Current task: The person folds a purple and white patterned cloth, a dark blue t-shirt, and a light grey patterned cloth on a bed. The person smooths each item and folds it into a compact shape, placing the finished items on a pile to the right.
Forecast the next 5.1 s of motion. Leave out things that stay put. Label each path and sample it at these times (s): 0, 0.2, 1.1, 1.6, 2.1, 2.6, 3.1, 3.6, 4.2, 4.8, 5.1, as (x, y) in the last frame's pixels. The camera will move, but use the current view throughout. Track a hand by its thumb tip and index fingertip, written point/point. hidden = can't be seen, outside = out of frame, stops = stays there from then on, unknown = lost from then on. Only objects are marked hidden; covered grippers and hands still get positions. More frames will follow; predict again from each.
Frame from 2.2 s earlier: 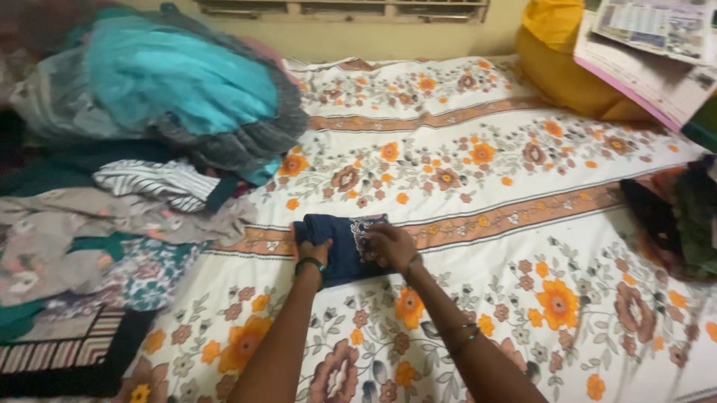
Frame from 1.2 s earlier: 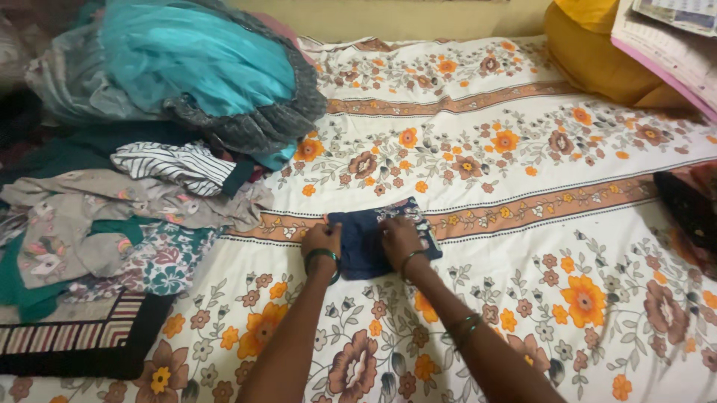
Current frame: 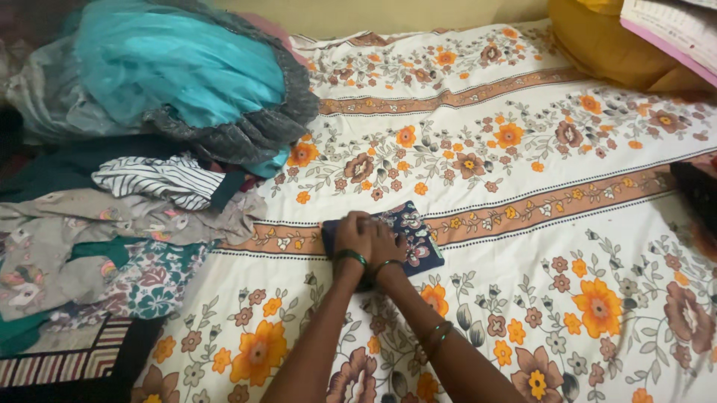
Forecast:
dark blue t-shirt: (383, 242) (376, 240) (384, 237) (381, 245) (375, 245) (379, 242) (375, 243) (377, 242) (380, 244) (378, 245) (370, 248)
left hand: (362, 221)/(360, 216) (364, 234)/(358, 220) (399, 238)/(402, 221) (363, 204)/(363, 195) (377, 234)/(367, 214) (377, 235)/(367, 212) (376, 232)/(366, 210) (366, 235)/(364, 209) (370, 235)/(365, 211) (370, 236)/(367, 212) (362, 219)/(367, 199)
right hand: (359, 249)/(368, 221) (366, 247)/(374, 218) (332, 275)/(326, 248) (391, 231)/(389, 220) (380, 234)/(389, 209) (402, 226)/(420, 202) (403, 247)/(421, 224) (365, 234)/(377, 212) (418, 223)/(428, 203) (415, 243)/(428, 218) (371, 246)/(372, 224)

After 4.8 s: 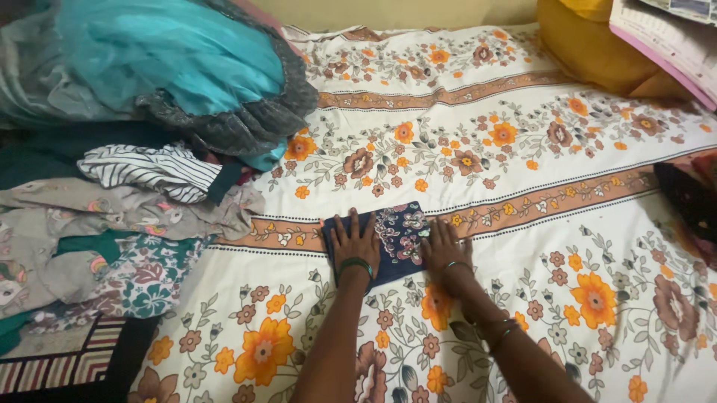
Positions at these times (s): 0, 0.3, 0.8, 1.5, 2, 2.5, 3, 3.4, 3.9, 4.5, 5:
dark blue t-shirt: (384, 244) (378, 247) (386, 244) (376, 247) (384, 246) (368, 200) (390, 264) (391, 262) stops
left hand: (377, 235)/(373, 211) (370, 218)/(374, 198) (389, 229)/(387, 230) (350, 245)/(339, 221) (376, 272)/(359, 247) (350, 182)/(389, 200) (342, 235)/(331, 228) (396, 252)/(383, 229) (396, 252)/(388, 231) (396, 257)/(376, 217) (400, 261)/(372, 219)
right hand: (423, 241)/(434, 217) (380, 245)/(380, 223) (324, 305)/(326, 290) (420, 251)/(435, 229) (414, 237)/(413, 233) (396, 212)/(381, 194) (400, 293)/(396, 289) (393, 269)/(389, 236) (392, 237)/(397, 211) (382, 235)/(373, 209) (382, 214)/(377, 192)

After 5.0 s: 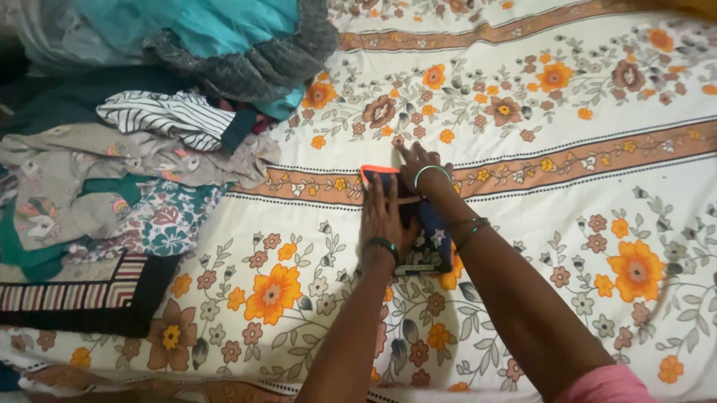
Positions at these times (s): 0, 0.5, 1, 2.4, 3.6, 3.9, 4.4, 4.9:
dark blue t-shirt: (414, 222) (413, 229) (408, 232) (408, 231) (405, 235) (404, 240) (414, 237) (410, 230)
left hand: (416, 221)/(389, 175) (406, 217)/(387, 184) (366, 197)/(365, 180) (404, 206)/(383, 174) (387, 210)/(355, 183) (392, 202)/(375, 181) (420, 221)/(406, 200) (409, 225)/(401, 207)
right hand: (403, 170)/(401, 146) (418, 202)/(424, 175) (388, 231)/(392, 194) (415, 200)/(428, 173) (441, 205)/(464, 188) (417, 223)/(425, 201) (371, 292)/(370, 266) (408, 253)/(419, 219)

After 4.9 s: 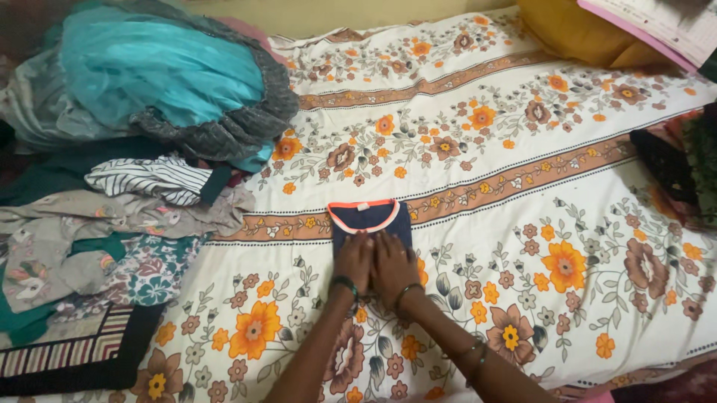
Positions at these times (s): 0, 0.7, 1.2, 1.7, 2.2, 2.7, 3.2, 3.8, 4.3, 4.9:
dark blue t-shirt: (372, 246) (362, 253) (371, 253) (364, 248) (500, 229) (629, 189) (630, 209) hidden hidden hidden
light grey patterned top: (101, 219) (101, 219) (101, 219) (101, 219) (101, 219) (101, 219) (101, 219) (101, 219) (101, 219) (83, 211)
left hand: (371, 242)/(363, 229) (327, 236)/(302, 220) (355, 231)/(341, 206) (340, 228)/(307, 216) (466, 205)/(484, 211) (600, 175)/(574, 187) (505, 218)/(506, 220) (278, 236)/(261, 232) (162, 202)/(152, 179) (82, 151)/(88, 152)
right hand: (372, 265)/(378, 235) (395, 256)/(411, 232) (382, 229)/(389, 204) (387, 245)/(406, 227) (515, 229)/(508, 219) (659, 200)/(663, 175) (586, 227)/(608, 209) (312, 276)/(306, 251) (289, 278)/(288, 252) (286, 279)/(288, 253)

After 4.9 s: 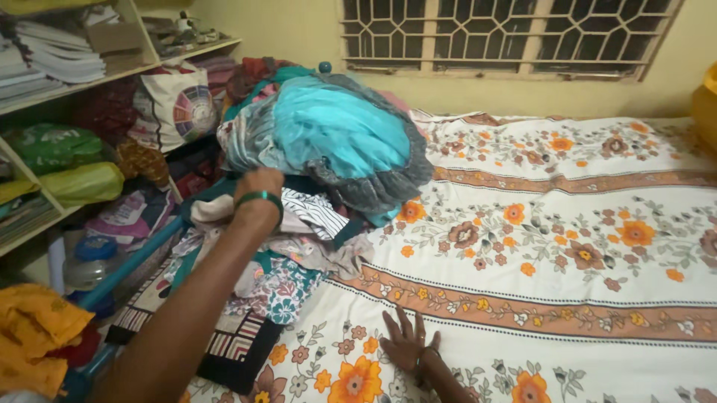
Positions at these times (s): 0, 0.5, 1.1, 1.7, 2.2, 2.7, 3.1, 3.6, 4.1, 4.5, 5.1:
light grey patterned top: (252, 229) (363, 258) (520, 346) (513, 353) (540, 291) (574, 247) (542, 315) (540, 318) (534, 321) (590, 332) (668, 362)
left hand: (268, 184)/(270, 185) (470, 210)/(487, 189) (454, 305)/(453, 292) (454, 340)/(448, 326) (454, 231)/(451, 216) (496, 324)/(488, 273) (464, 339)/(441, 326) (420, 320)/(407, 310) (464, 298)/(440, 274) (442, 294)/(444, 280) (532, 351)/(575, 348)
right hand: (380, 342)/(387, 315) (402, 308)/(395, 272) (695, 342)/(709, 335) (495, 338)/(508, 297) (620, 226)/(630, 221) (640, 287)/(662, 278) (637, 373)/(630, 359) (666, 360)/(664, 380) (626, 359)/(618, 346) outside (552, 358)/(547, 321)

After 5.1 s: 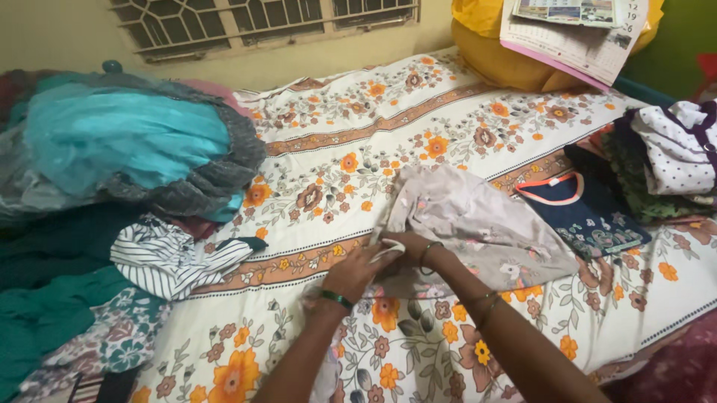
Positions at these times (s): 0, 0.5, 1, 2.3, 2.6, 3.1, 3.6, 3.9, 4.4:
light grey patterned top: (454, 233) (424, 226) (453, 120) (452, 170) (493, 136) (404, 205) (391, 240) (378, 241) (371, 247)
left hand: (369, 270)/(394, 252) (333, 214)/(318, 207) (323, 84)/(312, 74) (360, 99)/(341, 96) (431, 61)/(415, 76) (285, 236)/(281, 239) (282, 274)/(269, 258) (316, 279)/(309, 256) (416, 307)/(417, 271)
right hand: (391, 267)/(381, 240) (423, 161)/(418, 142) (500, 24)/(499, 12) (528, 40)/(512, 38) outside (305, 132)/(315, 129) (291, 282)/(283, 273) (358, 259)/(349, 247) (472, 251)/(484, 248)

